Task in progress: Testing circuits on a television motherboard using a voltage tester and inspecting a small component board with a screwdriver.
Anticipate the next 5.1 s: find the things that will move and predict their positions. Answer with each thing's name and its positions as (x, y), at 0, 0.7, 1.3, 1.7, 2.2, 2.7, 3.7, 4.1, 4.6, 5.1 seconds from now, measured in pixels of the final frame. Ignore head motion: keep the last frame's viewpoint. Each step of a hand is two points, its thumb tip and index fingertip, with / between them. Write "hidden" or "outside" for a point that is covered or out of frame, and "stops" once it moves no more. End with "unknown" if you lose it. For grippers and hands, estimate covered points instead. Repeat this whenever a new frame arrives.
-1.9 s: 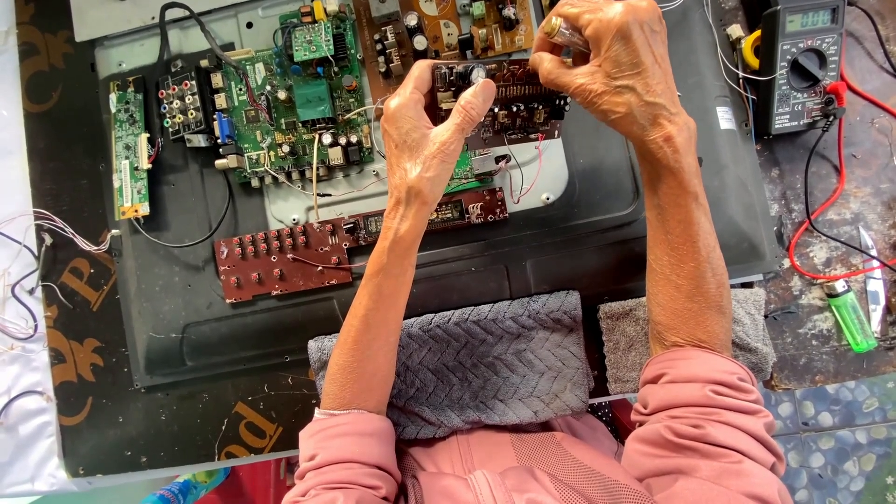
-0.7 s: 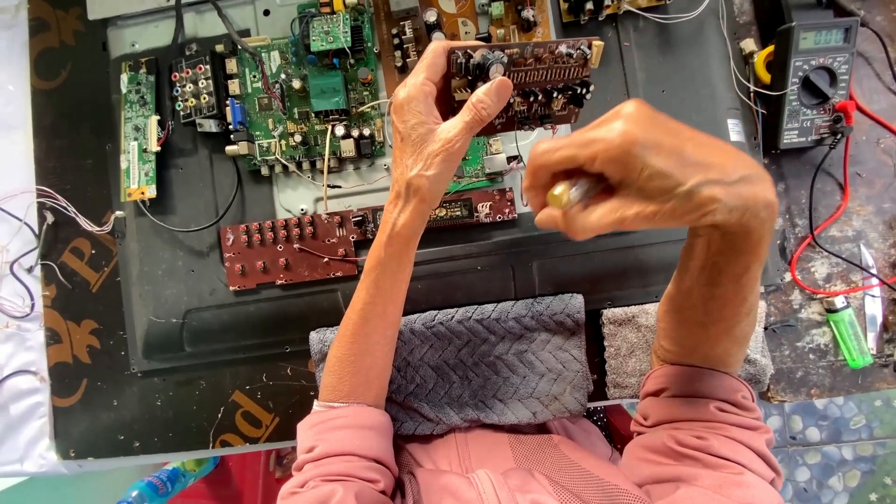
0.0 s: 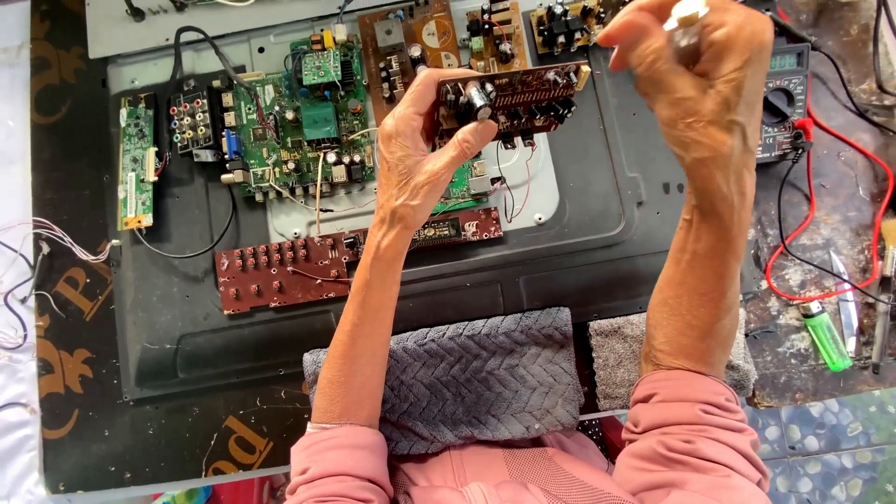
small dark brown circuit board with large capacitor: (512, 102) (517, 126) (518, 128) (524, 128) (516, 124) (518, 125) (518, 126) (526, 127) (530, 128) (520, 123)
clear voltage tester screwdriver: (685, 34) (637, 60) (645, 55) (653, 26) (647, 22) (649, 23) (657, 27) (665, 30) (670, 19) (638, 30)
left hand: (492, 122)/(477, 84) (509, 141)/(497, 108) (512, 141)/(500, 109) (514, 143)/(504, 111) (513, 141)/(487, 103) (511, 139)/(481, 105) (506, 146)/(482, 103) (515, 152)/(495, 106) (518, 150)/(507, 109) (510, 142)/(493, 103)
right hand: (622, 17)/(612, 53) outside/(627, 55) outside/(626, 56) outside (627, 3)/outside (629, 11)/outside (645, 8)/outside (652, 5)/outside outside outside

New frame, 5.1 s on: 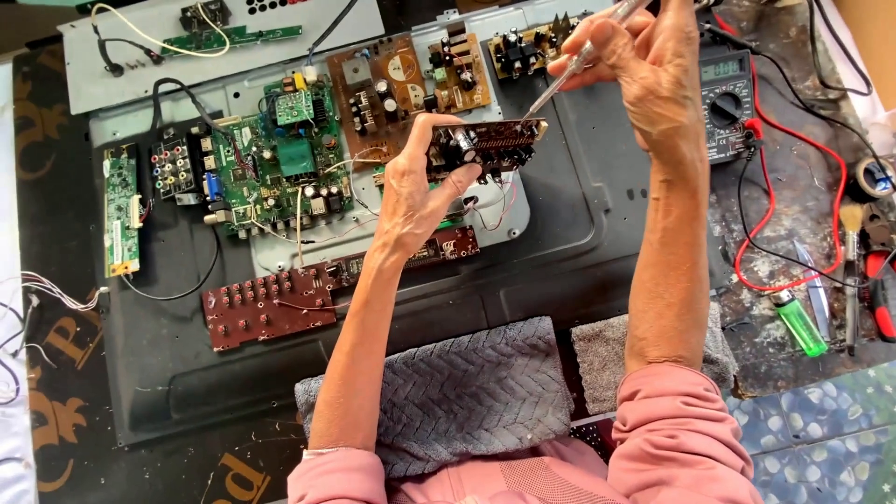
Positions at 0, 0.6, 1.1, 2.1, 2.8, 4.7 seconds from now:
clear voltage tester screwdriver: (585, 55) (584, 62) (585, 67) (576, 62) stops
right hand: (594, 22)/outside (595, 20)/outside (601, 21)/(607, 3) (592, 15)/(593, 5) (591, 25)/(602, 4) (613, 20)/(594, 27)

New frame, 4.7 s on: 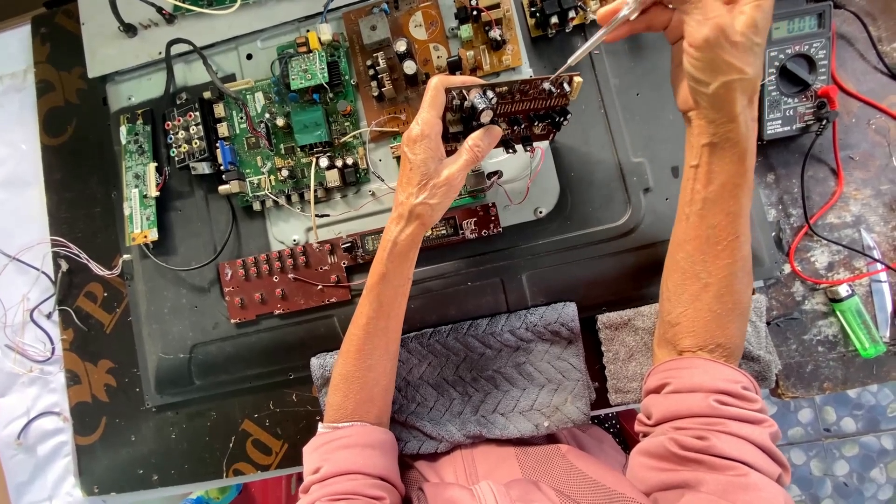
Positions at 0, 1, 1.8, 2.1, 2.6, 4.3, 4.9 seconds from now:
left hand: (498, 126)/(480, 86) (503, 135)/(492, 101) (506, 138)/(495, 94) (508, 137)/(495, 93) (507, 136)/(495, 97) (499, 133)/(486, 93) (508, 139)/(499, 101)

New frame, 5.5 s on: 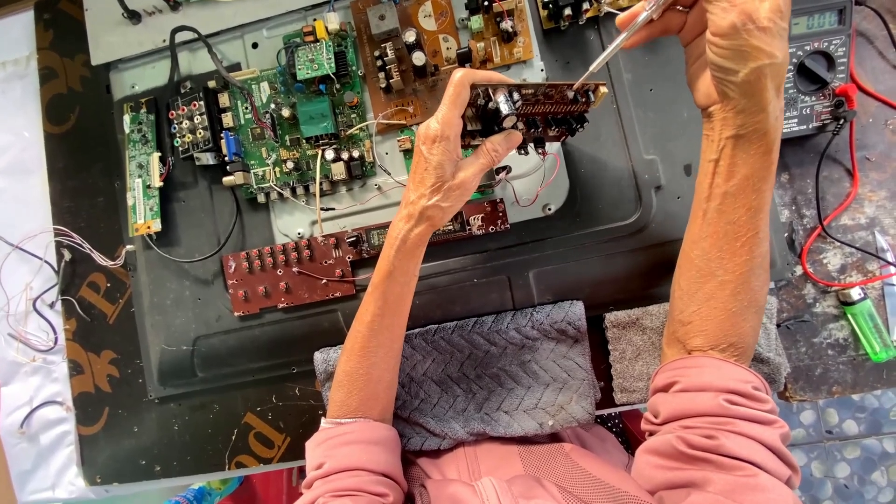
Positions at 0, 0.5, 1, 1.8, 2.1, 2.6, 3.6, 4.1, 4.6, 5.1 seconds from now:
small dark brown circuit board with large capacitor: (536, 112) (538, 112) (515, 93) (484, 79) (481, 77) (483, 76) (475, 68) (476, 68) (468, 62) (479, 68)
clear voltage tester screwdriver: (645, 15) (656, 19) (669, 23) (552, 49) (544, 60) (557, 50) (561, 41) (553, 46) (573, 35) (548, 50)
left hand: (519, 130)/(509, 91) (518, 132)/(510, 91) (498, 108)/(479, 69) (473, 95)/(440, 60) (475, 95)/(439, 56) (473, 96)/(441, 53) (472, 90)/(434, 49) (474, 90)/(435, 52) (458, 88)/(424, 49) (478, 96)/(437, 53)

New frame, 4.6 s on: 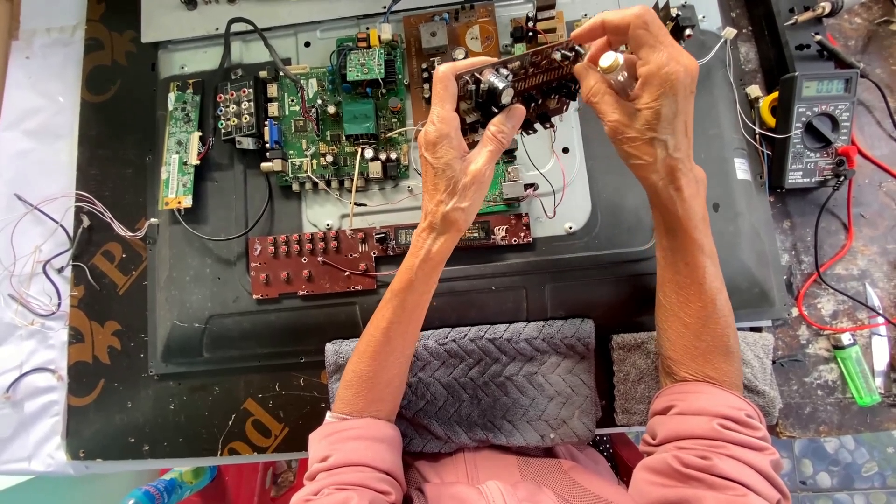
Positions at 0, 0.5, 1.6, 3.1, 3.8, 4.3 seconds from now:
small dark brown circuit board with large capacitor: (524, 85) (531, 93) (543, 105) (557, 125) stops
clear voltage tester screwdriver: (620, 74) (595, 84) (687, 77) (676, 52) (672, 52) (673, 61)
left hand: (517, 107)/(489, 69) (530, 117)/(499, 74) (535, 123)/(515, 80) (541, 145)/(534, 104) stops
right hand: (579, 57)/(577, 44) (555, 62)/(563, 59) (723, 14)/(663, 45) (719, 2)/outside (719, 12)/(715, 8) (717, 20)/(705, 13)

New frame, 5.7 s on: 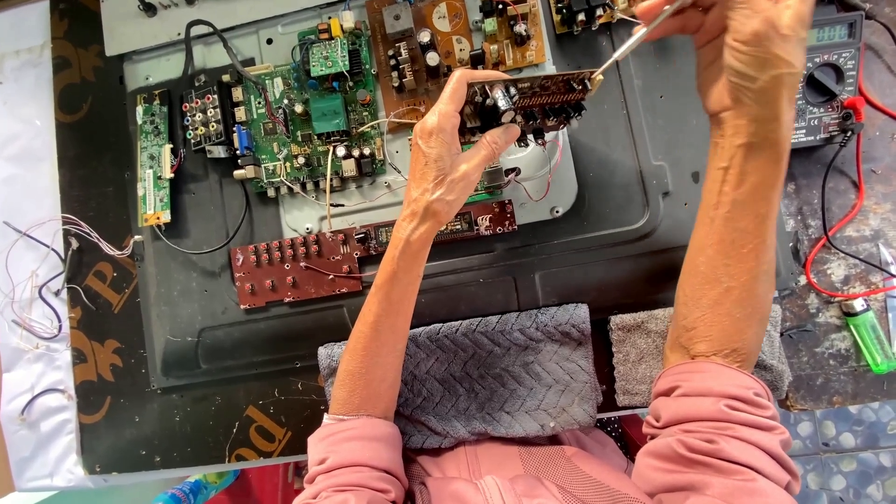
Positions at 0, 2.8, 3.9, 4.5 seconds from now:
small dark brown circuit board with large capacitor: (531, 104) (613, 73) stops
clear voltage tester screwdriver: hidden outside hidden (703, 315)

